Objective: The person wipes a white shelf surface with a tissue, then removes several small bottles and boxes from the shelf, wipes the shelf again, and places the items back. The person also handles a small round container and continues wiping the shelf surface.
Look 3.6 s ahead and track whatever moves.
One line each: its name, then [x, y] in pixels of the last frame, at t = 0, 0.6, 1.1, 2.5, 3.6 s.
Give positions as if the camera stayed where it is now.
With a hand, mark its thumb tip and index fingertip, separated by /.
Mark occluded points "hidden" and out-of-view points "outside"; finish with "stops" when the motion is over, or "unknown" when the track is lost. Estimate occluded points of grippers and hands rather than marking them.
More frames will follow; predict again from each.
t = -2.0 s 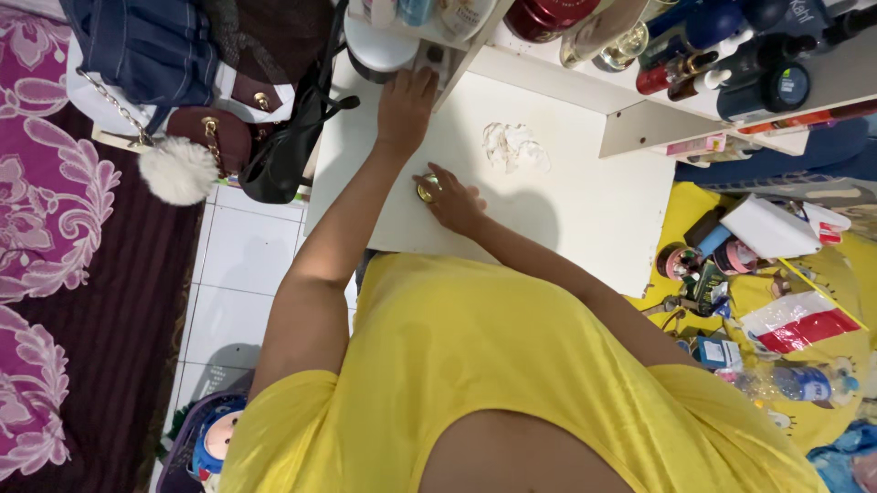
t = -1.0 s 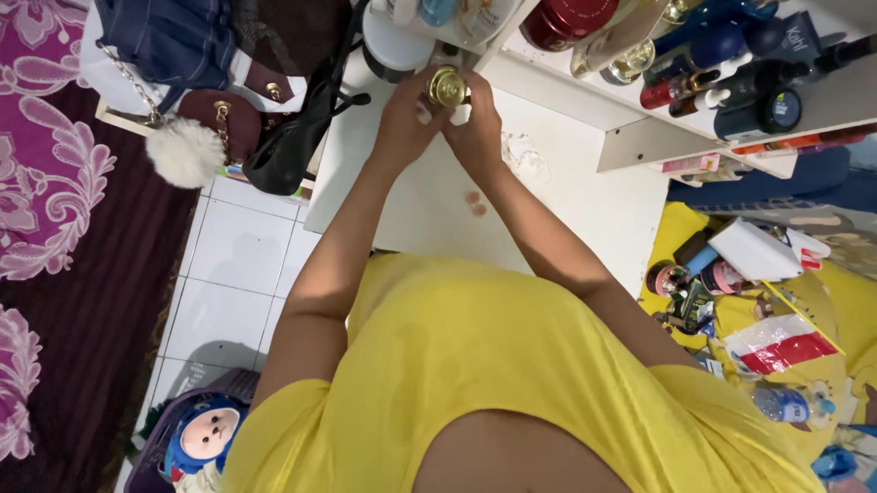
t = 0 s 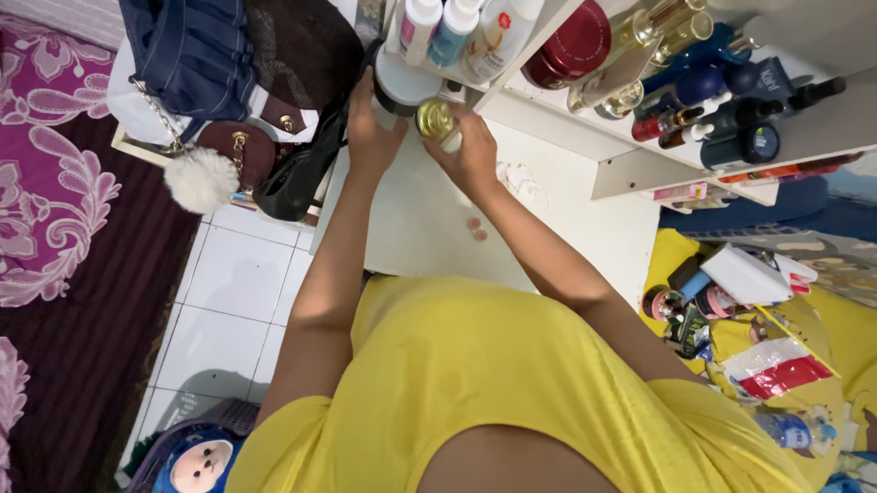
gold-capped glass bottle: [436, 119] [416, 94] [470, 150] hidden hidden
left hand: [404, 117]/[370, 68] [418, 112]/[405, 81] [480, 167]/[468, 135] [489, 165]/[485, 159] [437, 213]/[432, 203]
right hand: [425, 137]/[448, 107] [417, 123]/[433, 85] [458, 172]/[487, 129] unknown

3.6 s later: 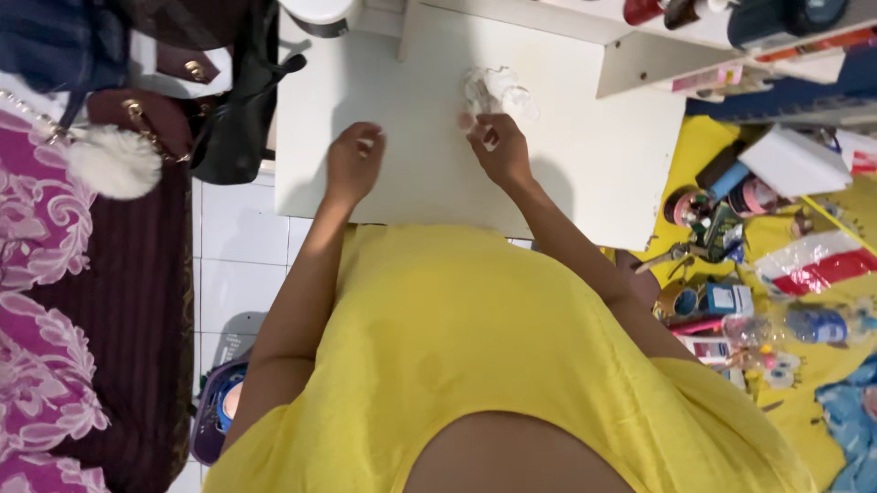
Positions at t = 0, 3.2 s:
left hand: [387, 133]/[382, 123] [603, 112]/[606, 98]
right hand: [470, 139]/[476, 122] [611, 138]/[627, 116]

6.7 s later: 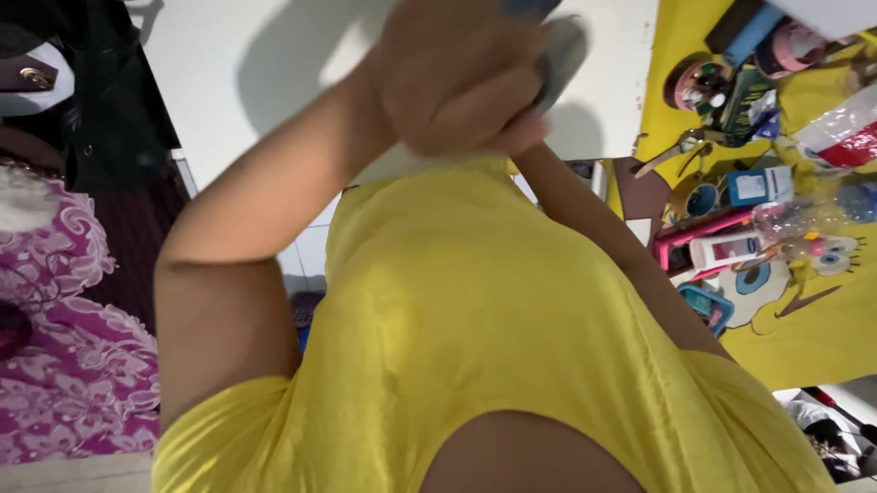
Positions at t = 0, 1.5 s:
dark bottle with wide round cap: [559, 62] [488, 4]
dark blue-grey tube: [528, 7] [388, 1]
left hand: [545, 87]/[512, 56] [425, 89]/[418, 32]
right hand: [458, 82]/[474, 46] [454, 64]/[466, 51]

